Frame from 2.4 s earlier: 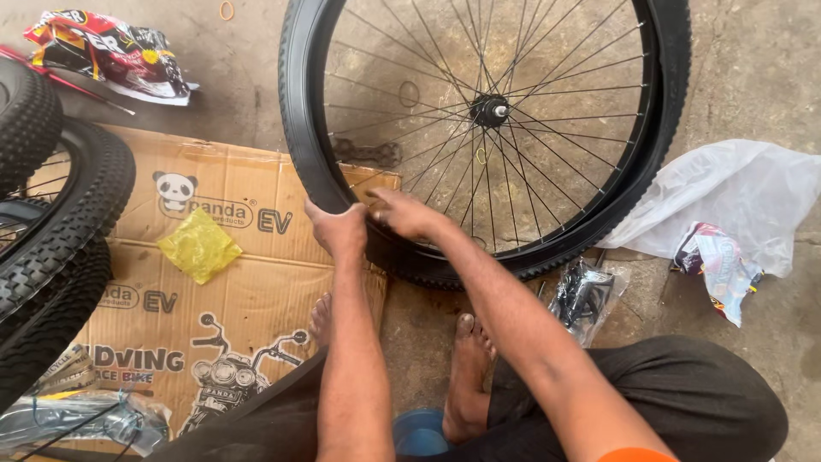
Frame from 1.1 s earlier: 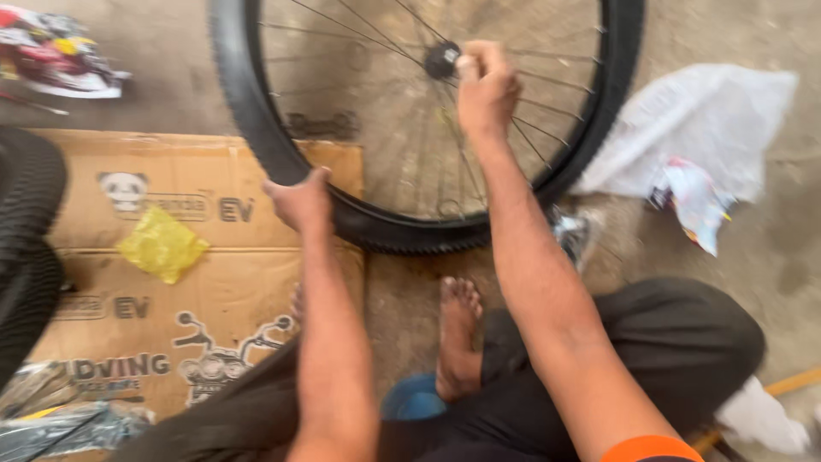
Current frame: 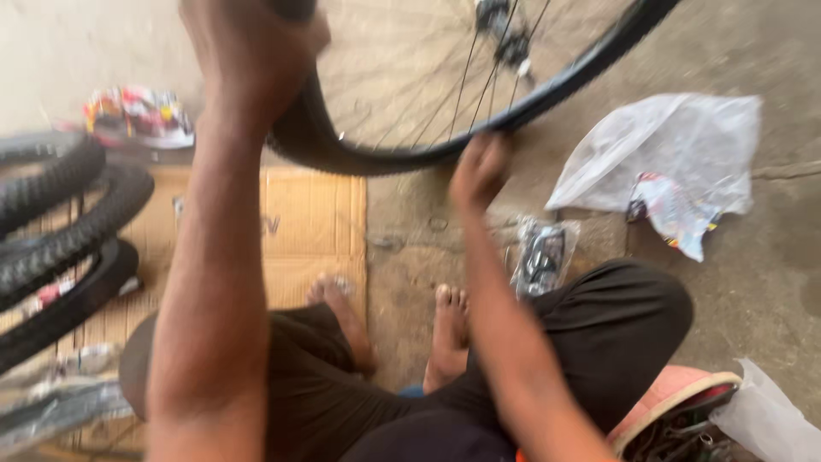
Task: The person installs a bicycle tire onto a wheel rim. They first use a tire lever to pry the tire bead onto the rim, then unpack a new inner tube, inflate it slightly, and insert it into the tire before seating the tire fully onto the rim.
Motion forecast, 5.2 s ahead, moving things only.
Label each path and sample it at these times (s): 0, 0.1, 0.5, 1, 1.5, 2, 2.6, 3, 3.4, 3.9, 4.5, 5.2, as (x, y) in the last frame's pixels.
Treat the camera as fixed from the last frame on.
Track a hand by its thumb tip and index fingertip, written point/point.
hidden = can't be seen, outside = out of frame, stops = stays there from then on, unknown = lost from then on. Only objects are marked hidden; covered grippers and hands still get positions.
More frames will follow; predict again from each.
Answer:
bicycle wheel with black tire: (503, 32) (507, 37) (483, 55) (489, 52) (502, 50) (509, 52) (505, 56) (521, 66) (513, 64) (515, 83) (519, 61) (509, 68)
small metal tire lever wrench: hidden (351, 225) (354, 219) (329, 193) (353, 108) (347, 97) (325, 123) (316, 158) (345, 105) (304, 115) (342, 127) (339, 136)
left hand: (305, 22)/outside (307, 25)/outside (290, 72)/(230, 9) (295, 62)/outside (305, 61)/outside (315, 62)/outside (302, 71)/outside (331, 76)/(291, 14) (320, 77)/(282, 24) (310, 76)/(286, 16) (335, 72)/(299, 18) (327, 87)/(294, 31)
right hand: (474, 137)/(474, 142) (430, 179)/(431, 182) (361, 238)/(361, 232) (364, 215)/(357, 214) (375, 132)/(356, 116) (372, 117)/(356, 106) (334, 132)/(320, 131) (306, 172)/(290, 174) (359, 120)/(341, 109) (301, 144)/(297, 143) (350, 144)/(339, 131) (350, 150)/(355, 159)

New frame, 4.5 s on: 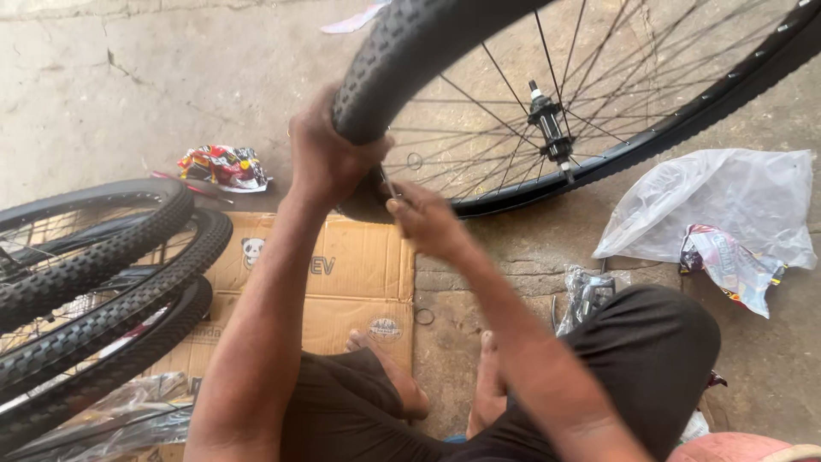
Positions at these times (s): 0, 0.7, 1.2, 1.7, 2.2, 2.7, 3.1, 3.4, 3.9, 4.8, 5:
bicycle wheel with black tire: (549, 128) (540, 135) (531, 139) (536, 140) (549, 137) (548, 136) (543, 137) (544, 137) (550, 130) (557, 139) (558, 139)
small metal tire lever wrench: (389, 186) (385, 195) (400, 197) (398, 200) (390, 222) (409, 203) (398, 209) (374, 214) (418, 222) (422, 223) (419, 229)
left hand: (385, 141)/(357, 99) (378, 154)/(352, 110) (381, 165)/(314, 116) (380, 183)/(345, 155) (390, 178)/(355, 143) (394, 175)/(365, 144) (386, 177)/(364, 152) (386, 175)/(359, 144) (402, 171)/(368, 137) (414, 186)/(383, 156) (415, 184)/(386, 159)
right hand: (394, 200)/(384, 187) (395, 205)/(398, 213) (411, 203)/(400, 203) (416, 214)/(409, 213) (377, 232)/(369, 238) (423, 217)/(412, 222) (402, 225)/(398, 237) (368, 224)/(355, 238) (417, 231)/(411, 216) (449, 224)/(432, 232) (440, 234)/(428, 239)

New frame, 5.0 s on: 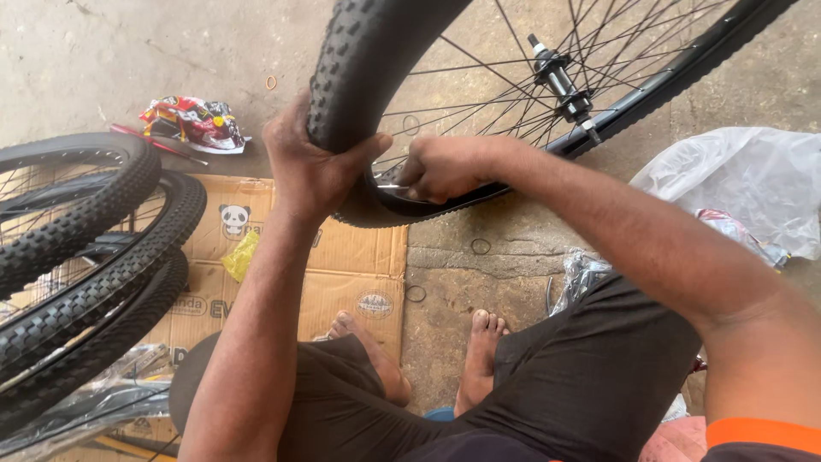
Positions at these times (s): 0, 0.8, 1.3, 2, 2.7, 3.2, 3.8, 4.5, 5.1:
bicycle wheel with black tire: (562, 85) (569, 71) (566, 78) (556, 63) (455, 85) (445, 84) stops
small metal tire lever wrench: (395, 187) (416, 191) (414, 191) (405, 215) (462, 192) (494, 194) (610, 256) hidden hidden
red inner tube packet: hidden hidden hidden hidden hidden hidden (664, 360) (623, 338) (661, 219)
clear bag of black pedals: (580, 273) (580, 273) (580, 273) (580, 273) (580, 273) (580, 273) (580, 273) (618, 299) (526, 281)
left hand: (386, 135)/(352, 102) (402, 108)/(355, 71) (398, 117)/(353, 85) (392, 85)/(337, 61) (369, 182)/(356, 197) (490, 215)/(487, 196) (588, 269)/(606, 249) (580, 281)/(589, 250) (600, 249)/(597, 171)
right hand: (417, 194)/(405, 199) (426, 202)/(426, 201) (442, 189)/(441, 199) (390, 221)/(386, 232) (463, 206)/(471, 204) (491, 203)/(491, 196) (601, 259)/(599, 253) (637, 321)/(653, 333) (650, 185)/(662, 162)

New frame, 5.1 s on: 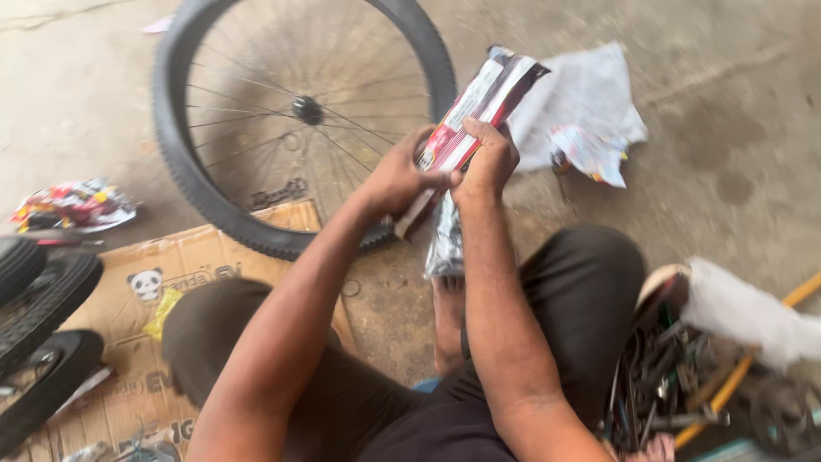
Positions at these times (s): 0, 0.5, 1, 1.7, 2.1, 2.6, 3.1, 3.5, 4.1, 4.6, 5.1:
red inner tube packet: (468, 131) (347, 93) (302, 28) (315, 132) (318, 132) (308, 122) (290, 140) (277, 138) (280, 138) (256, 121) (235, 105)
left hand: (456, 182)/(435, 127) (386, 159)/(368, 122) (331, 127)/(294, 84) (311, 85)/(292, 79) (338, 110)/(294, 73) (336, 121)/(294, 91) (284, 99)/(263, 88) (256, 84)/(266, 97) (274, 95)/(286, 88) (225, 79)/(240, 82) (237, 79)/(241, 91)
right hand: (471, 121)/(476, 103) (342, 29)/(340, 13) outside (329, 46)/(300, 70) (358, 26)/(316, 53) (351, 44)/(327, 71) (299, 84)/(279, 88) (301, 74)/(280, 51) (308, 80)/(306, 87) (270, 99)/(282, 74) (264, 103)/(251, 84)

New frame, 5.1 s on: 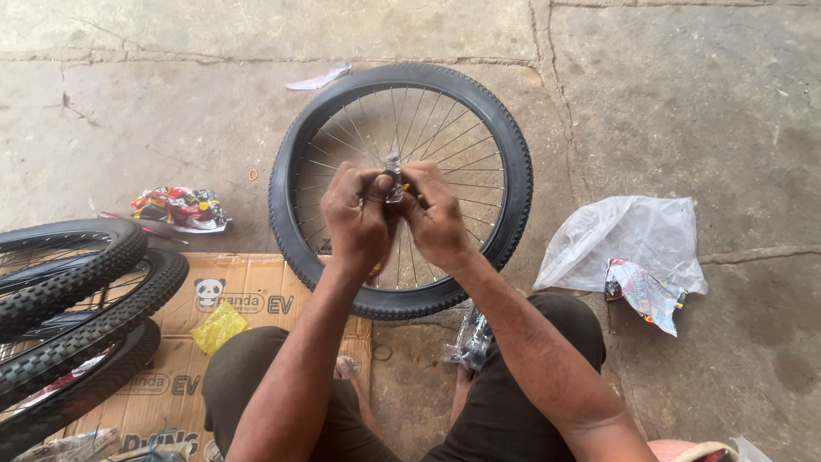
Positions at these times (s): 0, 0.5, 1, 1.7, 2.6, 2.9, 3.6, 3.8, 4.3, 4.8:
red inner tube packet: (390, 205) (348, 225) (456, 178) (452, 195) (626, 174) (815, 307) (761, 376) stops
black rubber inner tube: hidden hidden (456, 164) (443, 193) (310, 164) (354, 181) (412, 189) (413, 174) (392, 185) (420, 212)
left hand: (384, 175)/(383, 183) (267, 162)/(288, 152) (154, 156)/(146, 157) (439, 193)/(427, 188) (212, 156)/(252, 130) (267, 152)/(299, 142) (412, 193)/(400, 173) (375, 171)/(370, 159) (321, 149)/(318, 148) (285, 183)/(261, 163)
right hand: (394, 194)/(389, 176) (390, 221)/(390, 231) (562, 138)/(545, 117) (501, 152)/(484, 149) (765, 194)/(744, 176) (774, 194)/outside (397, 215)/(409, 158) (440, 174)/(454, 137) (449, 216)/(430, 197) (470, 231)/(455, 223)

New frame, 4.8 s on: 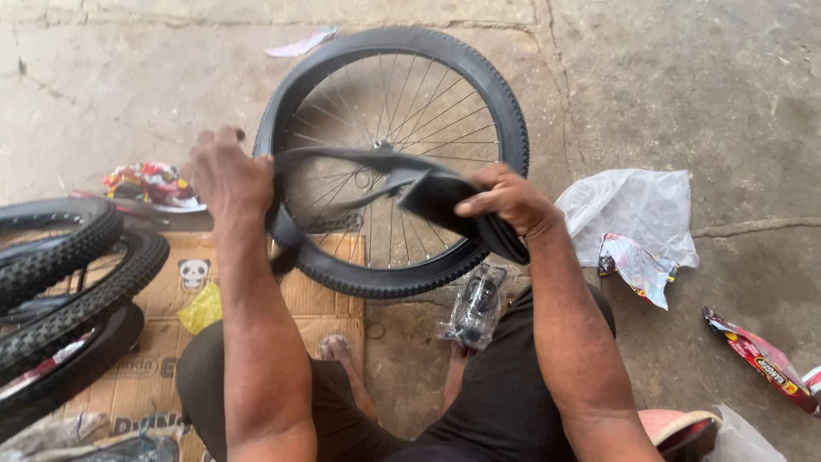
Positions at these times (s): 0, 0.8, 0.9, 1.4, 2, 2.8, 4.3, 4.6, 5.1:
black rubber inner tube: (410, 190) (447, 199) (433, 189) (421, 167) (421, 187) (426, 177) (407, 196) (407, 193) (407, 200)
left hand: (266, 159)/(238, 137) (430, 215)/(431, 215) (430, 228)/(439, 221) (439, 192)/(435, 180) (439, 211)/(449, 227) (425, 163)/(432, 140) (382, 157)/(399, 146) (426, 175)/(414, 154) (401, 165)/(404, 147)
right hand: (463, 209)/(447, 201) (459, 191)/(448, 180) (481, 125)/(487, 128) (432, 233)/(438, 227) (446, 235)/(446, 230) (429, 223)/(417, 185) (409, 217)/(412, 201) (424, 197)/(435, 196) (433, 182)/(425, 198)

